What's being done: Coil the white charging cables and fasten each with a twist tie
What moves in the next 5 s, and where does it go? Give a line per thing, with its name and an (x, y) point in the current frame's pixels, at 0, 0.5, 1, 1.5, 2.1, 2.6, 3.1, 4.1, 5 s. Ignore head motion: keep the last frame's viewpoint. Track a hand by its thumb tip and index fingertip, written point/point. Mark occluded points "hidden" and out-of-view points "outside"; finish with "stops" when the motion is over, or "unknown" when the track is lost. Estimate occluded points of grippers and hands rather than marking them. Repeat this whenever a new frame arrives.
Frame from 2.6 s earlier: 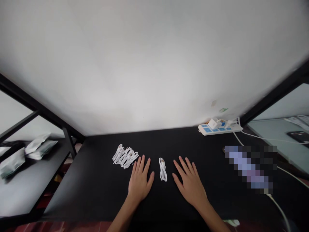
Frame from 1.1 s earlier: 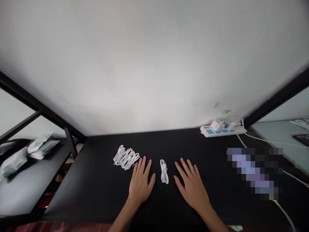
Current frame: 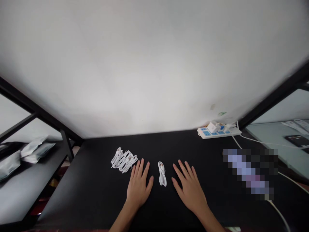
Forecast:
coiled white charging cable: (162, 174) (162, 174) (162, 172) (163, 168) (163, 173) (160, 170) (158, 165) (153, 157) (157, 168)
white twist tie: hidden hidden hidden hidden hidden hidden hidden (157, 155) (180, 138)
left hand: (150, 176)/(149, 162) (150, 176)/(150, 164) (165, 176)/(160, 160) (163, 174)/(164, 165) (165, 178)/(165, 171) (161, 175)/(162, 166) (161, 167)/(161, 164) (154, 155)/(156, 157) (156, 165)/(162, 165)
right hand: (173, 178)/(173, 164) (173, 178)/(173, 164) (174, 179)/(173, 166) (165, 170)/(166, 177) (163, 179)/(165, 182) (164, 172)/(164, 175) (161, 168)/(161, 172) (162, 153)/(160, 155) (193, 146)/(194, 144)

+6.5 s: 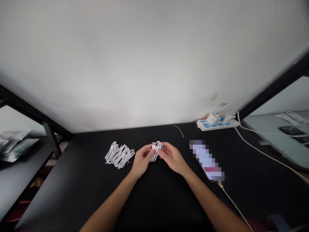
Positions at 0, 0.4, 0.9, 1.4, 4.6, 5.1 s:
coiled white charging cable: (156, 150) (160, 149) (160, 149) (156, 152) (80, 182) (80, 182)
coiled white charging cable: (127, 158) (127, 158) (117, 151) (111, 150) (138, 144) (135, 144)
coiled white charging cable: (111, 152) (111, 152) (103, 146) (95, 147) stops
left hand: (155, 150)/(156, 145) (143, 145)/(145, 144) (119, 150)/(111, 141) (149, 151)/(146, 145) (143, 149)/(140, 148) (141, 150)/(137, 148)
right hand: (160, 151)/(160, 147) (159, 144)/(158, 149) (160, 144)/(159, 148) (155, 148)/(154, 152) unknown

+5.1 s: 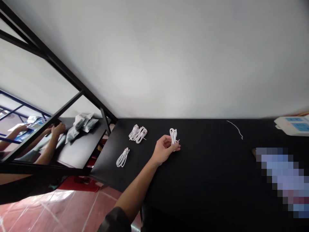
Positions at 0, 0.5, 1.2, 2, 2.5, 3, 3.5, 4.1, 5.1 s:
coiled white charging cable: (174, 137) (186, 142) (190, 153) (195, 144) (193, 145) (195, 143) (193, 141) (192, 139) (193, 143)
left hand: (180, 145)/(174, 141) (195, 147)/(189, 140) (192, 148)/(193, 146) (193, 148)/(199, 146) (195, 147)/(192, 149) (192, 145)/(195, 142) (193, 144)/(192, 144) (191, 142)/(193, 138) (187, 147)/(191, 143)

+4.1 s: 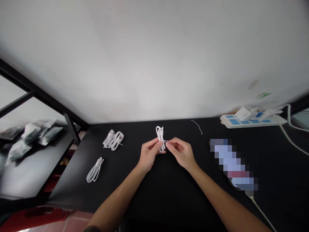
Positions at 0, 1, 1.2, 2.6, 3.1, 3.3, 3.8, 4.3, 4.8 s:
coiled white charging cable: (161, 139) (163, 143) (158, 141) (106, 170) (106, 171) (106, 172) stops
coiled white charging cable: (117, 140) (117, 140) (117, 140) (117, 140) (120, 138) (122, 140) (159, 144) (159, 146) (157, 152)
white twist tie: (165, 142) (163, 148) (168, 138) (189, 127) stops
left hand: (162, 142)/(164, 138) (160, 147)/(164, 143) (157, 144)/(157, 134) (110, 168)/(105, 161) (122, 141)/(118, 138) (123, 143)/(119, 142) (163, 143)/(159, 136) (162, 149)/(163, 148) (161, 145)/(161, 145)
right hand: (167, 143)/(167, 145) (167, 149)/(163, 151) (176, 140)/(173, 140) unknown

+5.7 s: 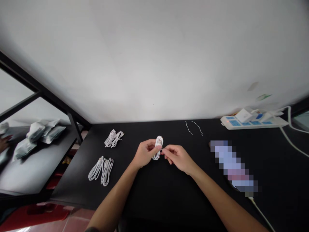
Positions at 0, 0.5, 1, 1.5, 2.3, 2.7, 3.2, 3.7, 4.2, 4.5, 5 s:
coiled white charging cable: (158, 148) (157, 146) (156, 144) (152, 149) (145, 139) (151, 147) (120, 165) (114, 167) stops
coiled white charging cable: (116, 139) (116, 139) (116, 139) (116, 139) (116, 139) (116, 139) (116, 139) (119, 136) (167, 143) (167, 155) (160, 151)
white twist tie: (162, 150) (161, 147) (160, 148) (161, 147) (172, 126) (178, 127) stops
left hand: (163, 148)/(162, 145) (160, 143)/(160, 141) (159, 142)/(159, 140) (151, 148)/(156, 146) (146, 137)/(148, 135) (153, 144)/(152, 140) (119, 165)/(118, 162) (122, 139)/(118, 136) (167, 149)/(160, 140) (170, 155)/(165, 151) (167, 156)/(162, 149)
right hand: (162, 150)/(163, 156) (162, 148)/(161, 149) (162, 149)/(162, 150) (164, 147)/(165, 149) (182, 133)/(182, 137) (183, 136)/(185, 140) (178, 137)/(180, 141) (174, 140)/(176, 143) (168, 144)/(169, 151) (167, 147)/(166, 156) (164, 155)/(167, 159)

